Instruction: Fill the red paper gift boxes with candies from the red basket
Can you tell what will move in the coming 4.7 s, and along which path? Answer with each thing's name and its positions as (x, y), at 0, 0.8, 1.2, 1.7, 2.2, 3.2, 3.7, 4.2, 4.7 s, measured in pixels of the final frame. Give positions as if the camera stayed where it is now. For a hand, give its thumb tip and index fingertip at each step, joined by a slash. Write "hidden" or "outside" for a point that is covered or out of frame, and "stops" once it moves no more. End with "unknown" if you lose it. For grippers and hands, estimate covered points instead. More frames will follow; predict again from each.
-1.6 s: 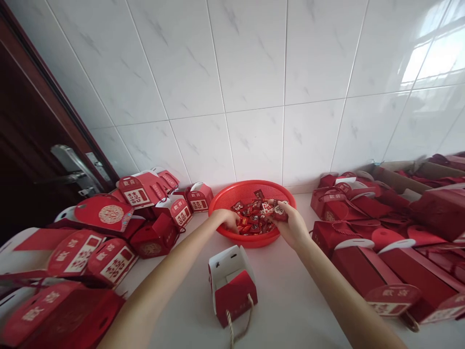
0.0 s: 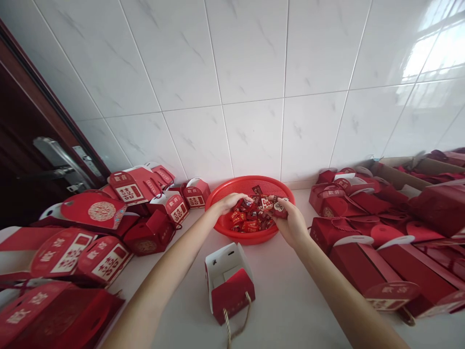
left hand: (249, 200)/(254, 204) (273, 226)/(272, 222) (267, 225)/(265, 221) (244, 218)/(237, 212) (247, 214)/(247, 212) (247, 232)/(243, 232) (249, 227)/(249, 220) (255, 202)/(247, 207) (251, 199)/(255, 204)

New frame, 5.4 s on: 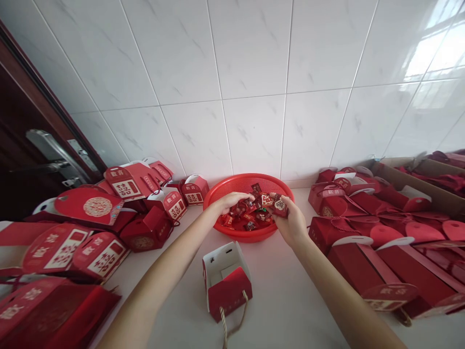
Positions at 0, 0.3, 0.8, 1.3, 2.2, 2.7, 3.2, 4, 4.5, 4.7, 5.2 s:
red gift box with tan rope handles: (227, 283) (227, 283) (227, 283) (227, 283) (227, 283) (227, 283) (227, 283) (227, 283) (222, 284) (226, 294) (228, 289)
bunch of red and white candy packets: (275, 205) (276, 205) (276, 205) (264, 217) (241, 250) (263, 232) (261, 233) (252, 259) (258, 296) (265, 318) (246, 264)
handful of red wrapped candies: (242, 206) (241, 207) (242, 204) (238, 208) (199, 249) (207, 254) (197, 253) (205, 250) (209, 263) (210, 268) (215, 286)
left hand: (253, 198)/(255, 201) (254, 199)/(257, 202) (256, 193)/(255, 195) (243, 205)/(247, 199) (208, 259)/(227, 239) (223, 254)/(232, 252) (225, 253)/(235, 249) (223, 257)/(231, 238) unknown
right hand: (278, 194)/(275, 195) (279, 195)/(275, 195) (278, 195)/(274, 194) (256, 205)/(255, 204) (228, 246)/(222, 247) (252, 225)/(246, 225) (251, 228)/(243, 228) (239, 259)/(229, 265) (255, 306)/(241, 324) (263, 327)/outside (239, 264)/(229, 260)

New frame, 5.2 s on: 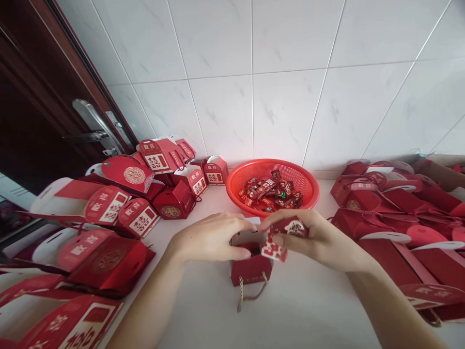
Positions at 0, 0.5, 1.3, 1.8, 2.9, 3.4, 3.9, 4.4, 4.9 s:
red gift box with tan rope handles: (250, 260) (249, 260) (255, 254) (253, 259) (258, 256) (259, 252) (261, 255) (266, 261) (265, 258)
bunch of red and white candy packets: (283, 238) (257, 233) (281, 225) (255, 250) (262, 258) (262, 258) hidden hidden hidden
left hand: (249, 257)/(256, 240) (245, 279)/(259, 223) (250, 277)/(266, 213) (244, 276)/(262, 204) (249, 269)/(264, 202) (254, 270)/(259, 208) (247, 251)/(249, 247) (265, 274)/(257, 267) (256, 258)/(258, 260)
right hand: (272, 238)/(261, 234) (257, 227)/(245, 221) (280, 211)/(281, 216) (259, 238)/(254, 249) (279, 237)/(269, 238) (286, 245)/(285, 251) (286, 245)/(280, 242) (281, 230)/(273, 240) (278, 227)/(282, 237)

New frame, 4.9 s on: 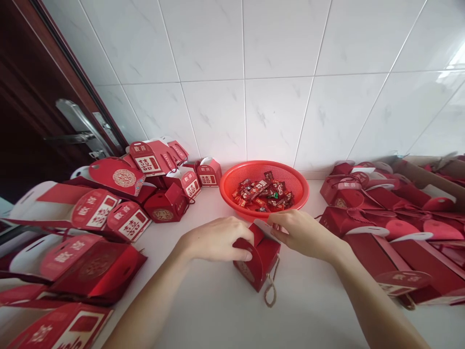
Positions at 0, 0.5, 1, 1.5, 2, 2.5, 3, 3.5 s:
red gift box with tan rope handles: (258, 257) (259, 255) (263, 253) (269, 261) (267, 262) (267, 268) (279, 278) (284, 278)
left hand: (249, 257)/(251, 259) (257, 247)/(245, 243) (266, 239)/(251, 239) (271, 249)/(269, 219) (272, 250)/(263, 237) (269, 249)/(265, 242) (281, 239)/(289, 215) (298, 276)/(289, 208)
right hand: (270, 226)/(274, 236) (275, 240)/(272, 248) (276, 241)/(273, 233) (283, 249)/(284, 253) (290, 252)/(292, 269) (290, 250)/(289, 252) (277, 237)/(278, 238) (275, 235)/(285, 245)

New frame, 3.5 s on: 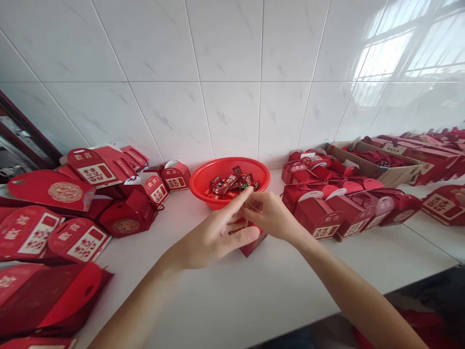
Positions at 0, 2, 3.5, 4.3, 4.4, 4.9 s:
red gift box with tan rope handles: (251, 238) (369, 172) hidden (363, 171) stops
red gift box with red cord handles: (22, 233) (22, 233) (76, 217) (244, 240) (243, 239) (241, 237)
left hand: (256, 227)/(250, 186) (281, 285)/(290, 278) (50, 192)/(44, 177) (253, 244)/(262, 259) (257, 248)/(265, 263) (239, 220)/(249, 224)
right hand: (242, 211)/(251, 216) (362, 136)/(368, 138) (242, 271)/(245, 281) (250, 229)/(242, 238) (250, 232)/(241, 241) (248, 229)/(254, 230)

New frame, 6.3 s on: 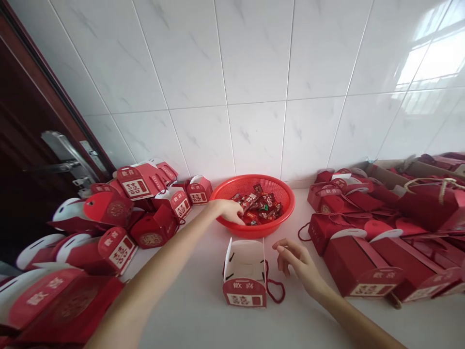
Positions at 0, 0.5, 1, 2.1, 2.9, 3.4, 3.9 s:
small bunch of red and white candies: hidden hidden hidden (263, 205) (277, 199) (279, 196) (279, 194)
left hand: (243, 228)/(243, 220) (248, 235)/(251, 222) (262, 205)/(261, 202) (268, 215)/(267, 213) (271, 199)/(270, 201) (269, 192)/(270, 179) (267, 191)/(263, 206)
right hand: (276, 244)/(275, 252) (271, 250)/(273, 258) (269, 255)/(272, 262) (271, 261)/(272, 264) (275, 200)/(276, 198) (277, 186)/(279, 190) (273, 188)/(277, 192)

